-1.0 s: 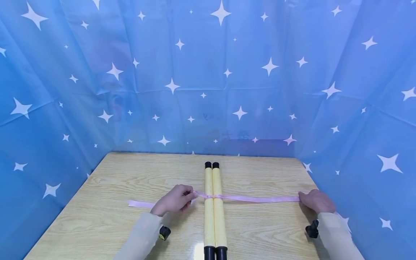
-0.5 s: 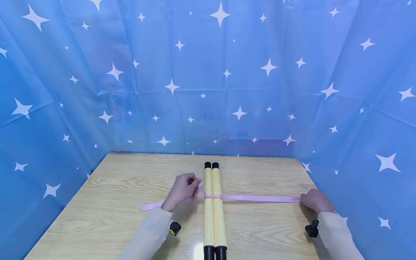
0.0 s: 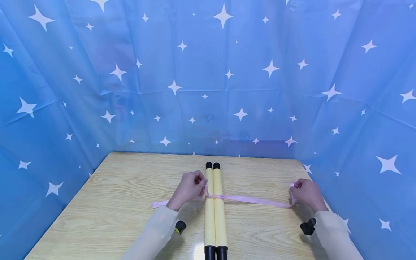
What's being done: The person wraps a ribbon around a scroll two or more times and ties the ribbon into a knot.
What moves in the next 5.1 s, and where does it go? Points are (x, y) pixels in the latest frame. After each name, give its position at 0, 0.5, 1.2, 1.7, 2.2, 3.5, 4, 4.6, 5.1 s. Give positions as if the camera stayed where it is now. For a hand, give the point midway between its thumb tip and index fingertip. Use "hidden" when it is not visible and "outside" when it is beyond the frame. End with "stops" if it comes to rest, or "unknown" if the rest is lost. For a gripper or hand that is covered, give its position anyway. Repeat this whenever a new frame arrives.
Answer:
right hand: (300, 190) (282, 177) (253, 168) (230, 163) (213, 168) (218, 183) (220, 189) stops

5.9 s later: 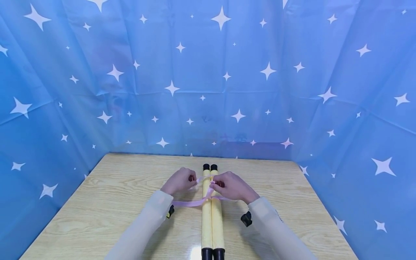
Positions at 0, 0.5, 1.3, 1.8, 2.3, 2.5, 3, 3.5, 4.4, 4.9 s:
left hand: (201, 184) (195, 182) (192, 197) (208, 204) (224, 214) (222, 222) (217, 215) (215, 189) stops

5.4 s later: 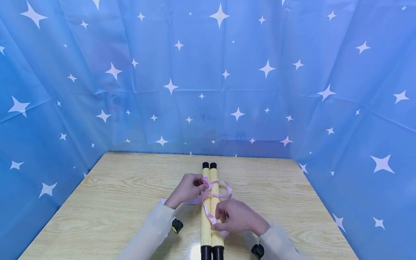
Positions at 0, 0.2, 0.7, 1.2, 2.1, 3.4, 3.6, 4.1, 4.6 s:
pink ribbon: (208, 195) (208, 195) (208, 195) (209, 195) (209, 196) (209, 196) (209, 196) (211, 197) (217, 198)
left hand: (212, 188) (212, 188) (210, 188) (210, 188) (208, 188) (198, 187) (198, 181) (214, 190) (221, 200)
right hand: (221, 224) (223, 229) (231, 224) (251, 220) (280, 225) (279, 228) (270, 218) (242, 194) (226, 189)

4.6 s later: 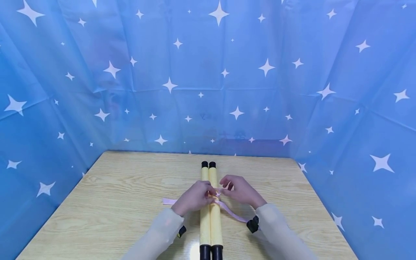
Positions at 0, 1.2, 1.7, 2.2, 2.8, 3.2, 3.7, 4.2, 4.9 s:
left hand: (220, 199) (217, 192) (217, 189) (216, 190) (214, 188) (207, 194) (204, 190) (201, 191) (198, 193)
right hand: (225, 188) (220, 189) (218, 191) (217, 189) (220, 188) (224, 185) (234, 182) (242, 183) (248, 187)

